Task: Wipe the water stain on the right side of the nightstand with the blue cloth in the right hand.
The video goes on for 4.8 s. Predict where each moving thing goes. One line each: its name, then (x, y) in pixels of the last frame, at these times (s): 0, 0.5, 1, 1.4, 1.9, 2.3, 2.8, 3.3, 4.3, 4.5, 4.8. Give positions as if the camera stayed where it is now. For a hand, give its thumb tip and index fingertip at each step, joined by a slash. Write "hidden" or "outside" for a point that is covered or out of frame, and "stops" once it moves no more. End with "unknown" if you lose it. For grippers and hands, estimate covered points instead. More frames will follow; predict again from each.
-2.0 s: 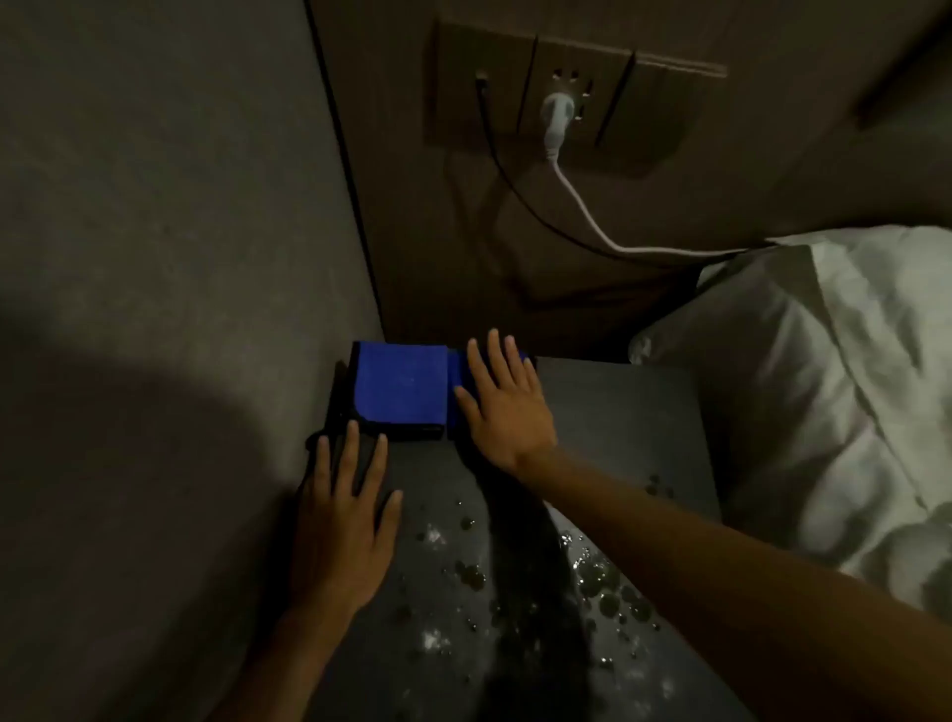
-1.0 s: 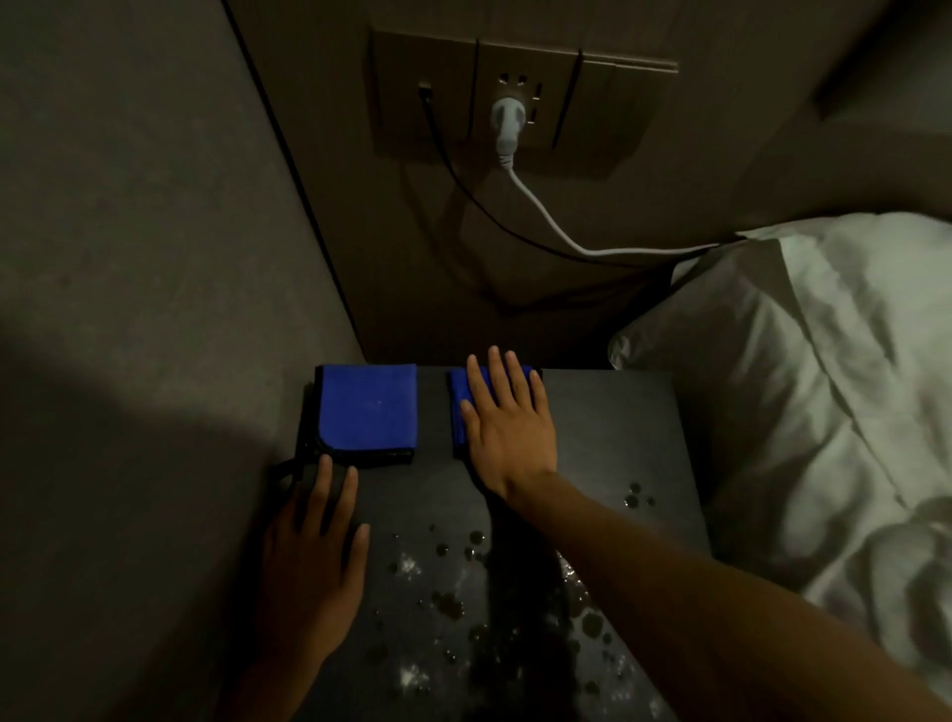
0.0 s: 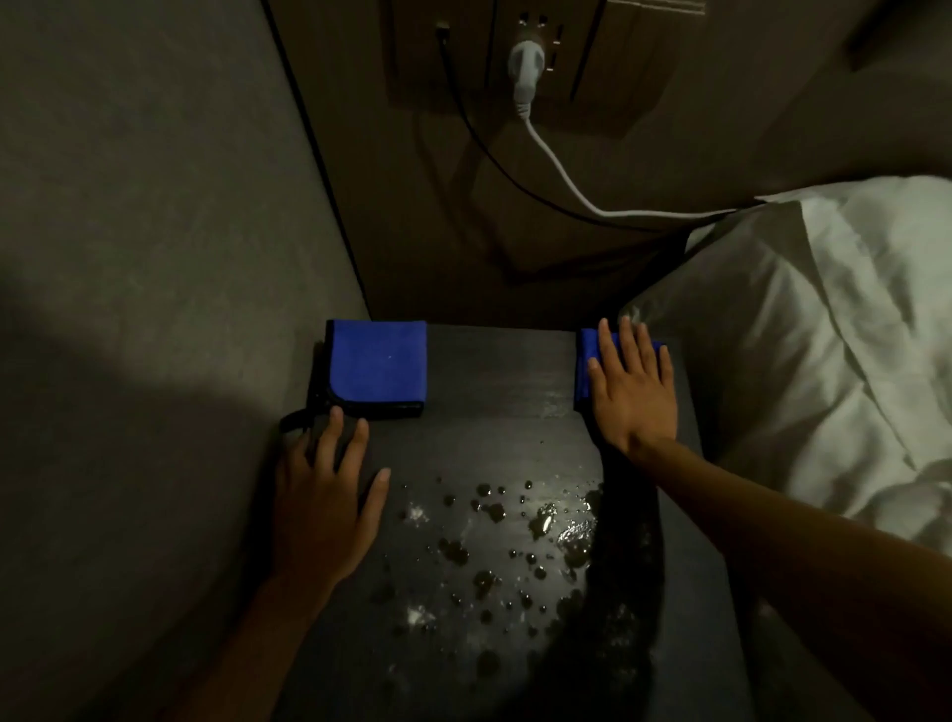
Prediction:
blue cloth with black trim: (619, 369) (630, 372) (648, 401) (608, 422) (501, 443) (481, 453) (422, 462) (394, 464) (388, 472) (414, 484) (446, 495)
left hand: (384, 471)/(358, 432) (399, 464)/(375, 408) (400, 465)/(375, 406) (395, 461)/(373, 402) (383, 445)/(374, 395) (375, 430)/(373, 392) (369, 419)/(376, 396) (366, 415)/(382, 403) (369, 426)/(374, 398) (366, 424)/(379, 392) (367, 442)/(371, 395)
right hand: (596, 358)/(609, 322) (606, 362)/(621, 325) (626, 392)/(650, 355) (575, 412)/(606, 374) (461, 429)/(491, 380) (434, 446)/(482, 401) (382, 460)/(417, 409) (343, 481)/(375, 413) (331, 489)/(374, 423) (365, 496)/(382, 432) (406, 504)/(413, 441)

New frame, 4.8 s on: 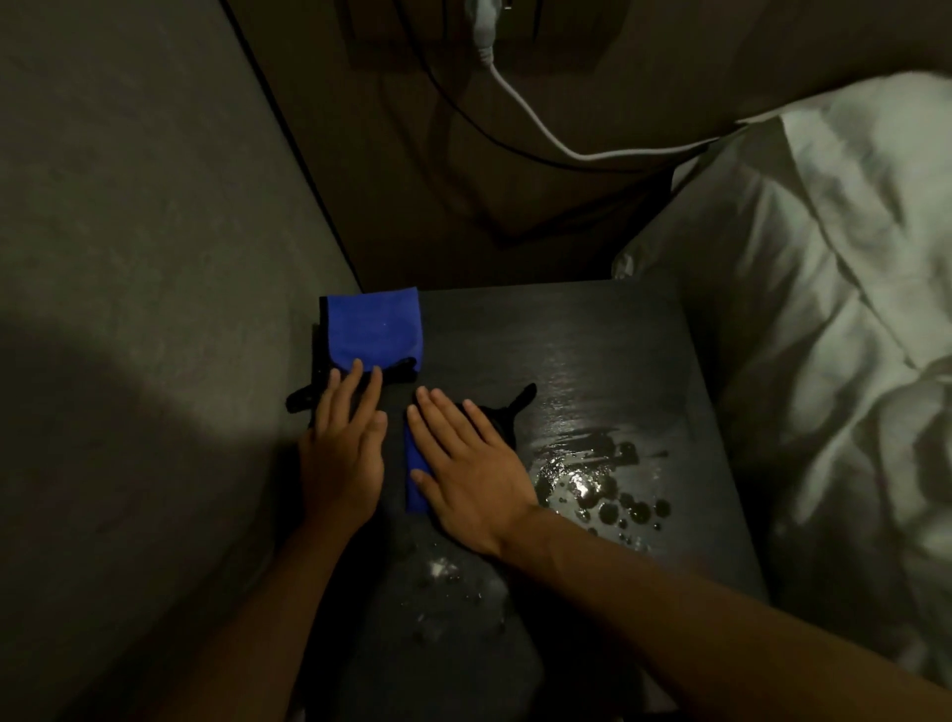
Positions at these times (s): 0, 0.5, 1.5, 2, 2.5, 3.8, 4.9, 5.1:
blue cloth with black trim: (455, 454) (524, 442) (671, 420) (678, 470) (674, 493) (542, 504) (390, 526) (393, 530)
left hand: (371, 409)/(370, 366) (388, 417)/(374, 370) (387, 419)/(372, 374) (391, 418)/(372, 372) (393, 418)/(374, 373) (373, 433)/(371, 372) (373, 423)/(374, 372) (371, 419)/(379, 370)
right hand: (416, 466)/(416, 406) (486, 451)/(481, 391) (639, 405)/(664, 357) (658, 455)/(696, 417) (664, 461)/(664, 403) (522, 493)/(557, 444) (353, 554)/(361, 488) (363, 564)/(360, 491)

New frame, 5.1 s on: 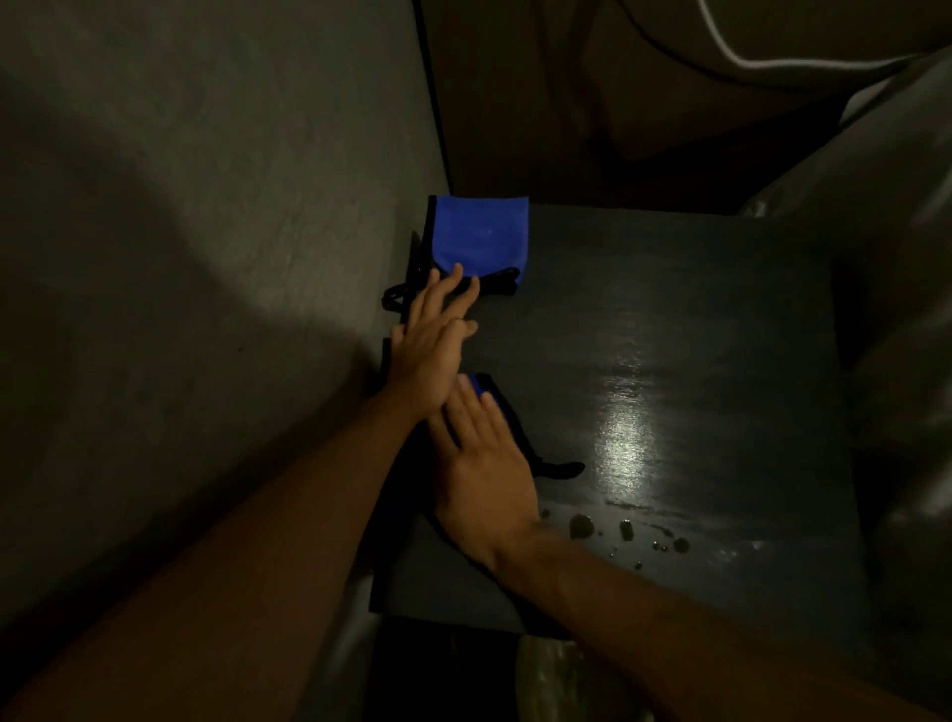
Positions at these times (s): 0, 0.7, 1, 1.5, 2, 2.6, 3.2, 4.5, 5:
blue cloth with black trim: (473, 432) (456, 460) (464, 485) (489, 490) (574, 499) (706, 507) (766, 514) (784, 582) (715, 605)
left hand: (467, 320)/(479, 276) (472, 315)/(479, 272) (470, 322)/(479, 275) (475, 327)/(474, 278) (483, 334)/(473, 286) stops
right hand: (443, 456)/(446, 390) (397, 457)/(413, 393) (433, 508)/(409, 443) (412, 473)/(439, 419) (500, 508)/(495, 442) (630, 527)/(613, 458) (725, 524)/(700, 455) (753, 603)/(731, 531) (672, 598)/(686, 535)

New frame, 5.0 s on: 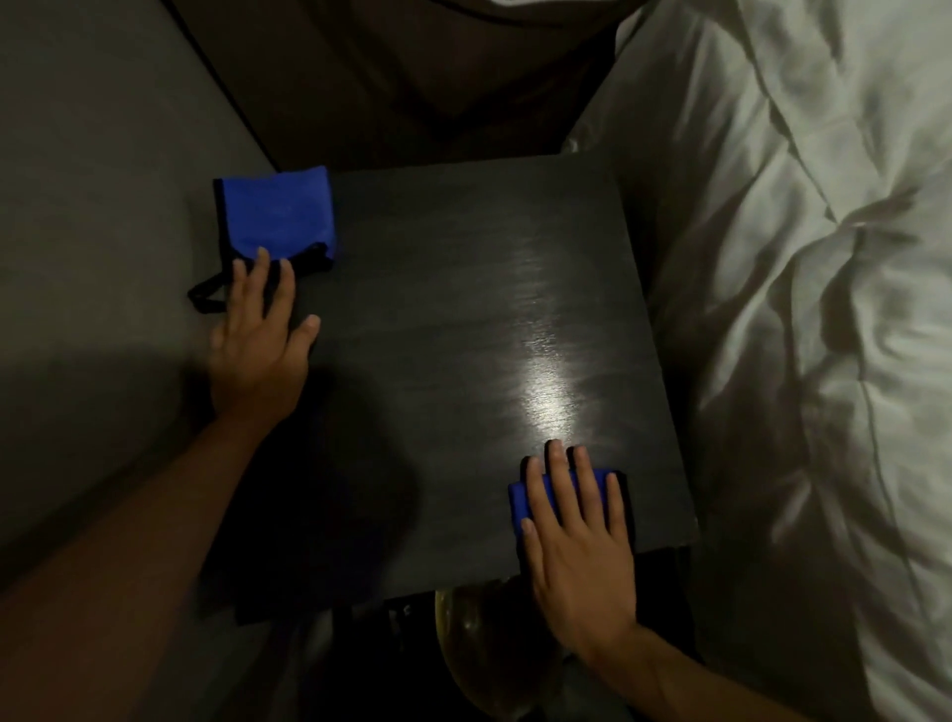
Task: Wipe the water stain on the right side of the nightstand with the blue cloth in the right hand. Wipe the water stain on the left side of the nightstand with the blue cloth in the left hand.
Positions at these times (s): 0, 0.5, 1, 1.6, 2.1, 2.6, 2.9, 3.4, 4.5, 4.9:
blue cloth with black trim: (568, 515) (487, 523) (340, 543) (281, 545) (275, 429) (276, 362) (271, 324) (274, 240) (288, 218) (279, 215)
blue cloth with black trim: (277, 219) (277, 219) (277, 219) (277, 219) (282, 212) (293, 218) (282, 149) (194, 57) (215, 38) (307, 104)
left hand: (311, 315)/(283, 263) (308, 318)/(283, 262) (298, 314)/(284, 261) (258, 260)/(282, 254) (261, 213)/(273, 247) (288, 199)/(280, 167) (254, 132)/(254, 132) (151, 33)/(135, 27) (181, 28)/(175, 22) (293, 93)/(292, 66)
right hand: (532, 521)/(540, 462) (445, 534)/(452, 472) (290, 575)/(278, 511) (230, 603)/(216, 528) (220, 467)/(199, 397) (217, 397)/(191, 339) (217, 348)/(193, 293) (230, 257)/(219, 199) (238, 204)/(265, 160) (418, 192)/(424, 180)

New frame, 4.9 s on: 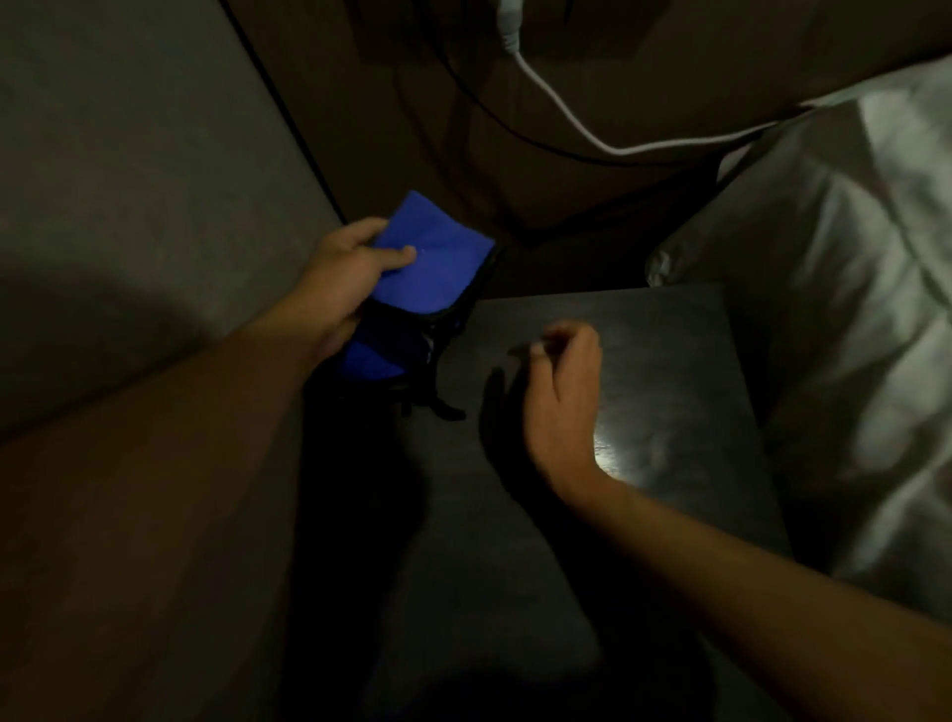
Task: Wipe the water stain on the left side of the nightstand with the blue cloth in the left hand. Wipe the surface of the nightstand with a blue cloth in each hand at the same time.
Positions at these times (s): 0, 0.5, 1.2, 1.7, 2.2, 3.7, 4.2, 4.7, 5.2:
blue cloth with black trim: (428, 259) (521, 350) (498, 341) (494, 340) (506, 338) (688, 329) (693, 379) (641, 392) (560, 393)
left hand: (419, 252)/(421, 229) (458, 291)/(456, 282) (425, 360)/(407, 317) (427, 360)/(413, 318) (418, 358)/(407, 316) (421, 365)/(407, 320) (419, 375)/(399, 330) (409, 388)/(388, 340) (410, 392)/(390, 340)
right hand: (533, 349)/(537, 333) (533, 329)/(546, 332) (460, 339)/(484, 285) (451, 343)/(459, 291) (466, 345)/(472, 293) (656, 320)/(663, 275) (658, 368)/(676, 321) (602, 385)/(626, 336) (516, 389)/(537, 337)

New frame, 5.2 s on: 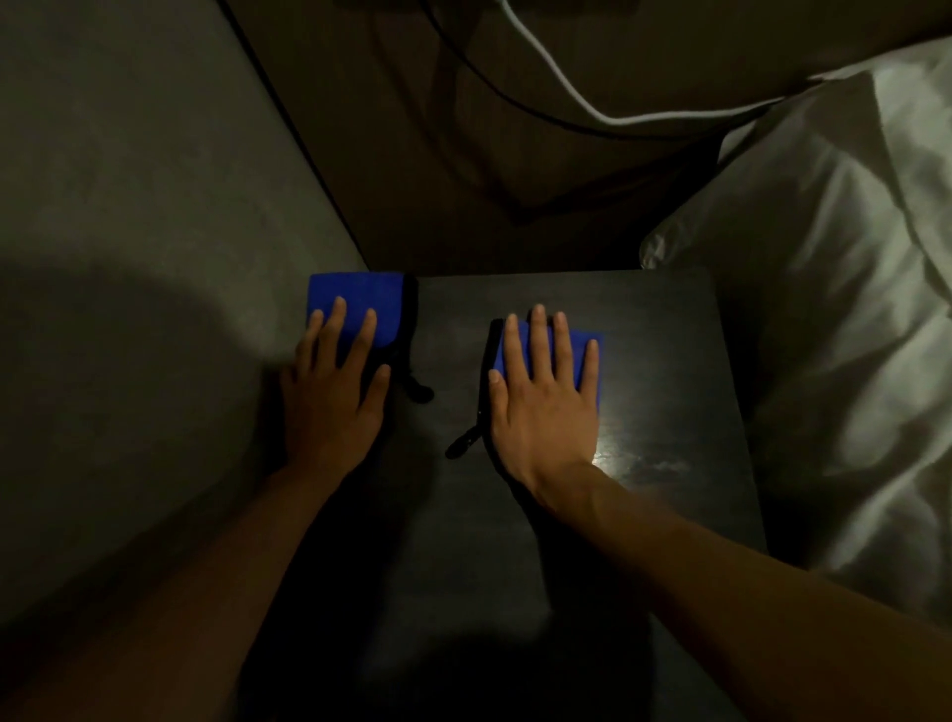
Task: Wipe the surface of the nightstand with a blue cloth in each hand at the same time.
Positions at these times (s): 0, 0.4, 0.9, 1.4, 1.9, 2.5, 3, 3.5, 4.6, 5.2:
blue cloth with black trim: (543, 375) (511, 378) (432, 428) (379, 445) (390, 485) (512, 484) (608, 474) (677, 476) (552, 562) (463, 554)
left hand: (386, 368)/(368, 313) (375, 357)/(367, 312) (344, 337)/(363, 304) (357, 336)/(370, 304) (373, 351)/(372, 308) (377, 369)/(369, 318) (377, 366)/(367, 315) (381, 385)/(370, 339) (367, 400)/(368, 334) (377, 398)/(369, 337)
right hand: (497, 369)/(521, 316) (465, 377)/(485, 320) (375, 437)/(389, 376) (309, 480)/(302, 433) (368, 527)/(328, 491) (506, 530)/(459, 489) (593, 519)/(549, 467) (645, 495)/(626, 433) (511, 527)/(573, 504) (409, 540)/(460, 488)

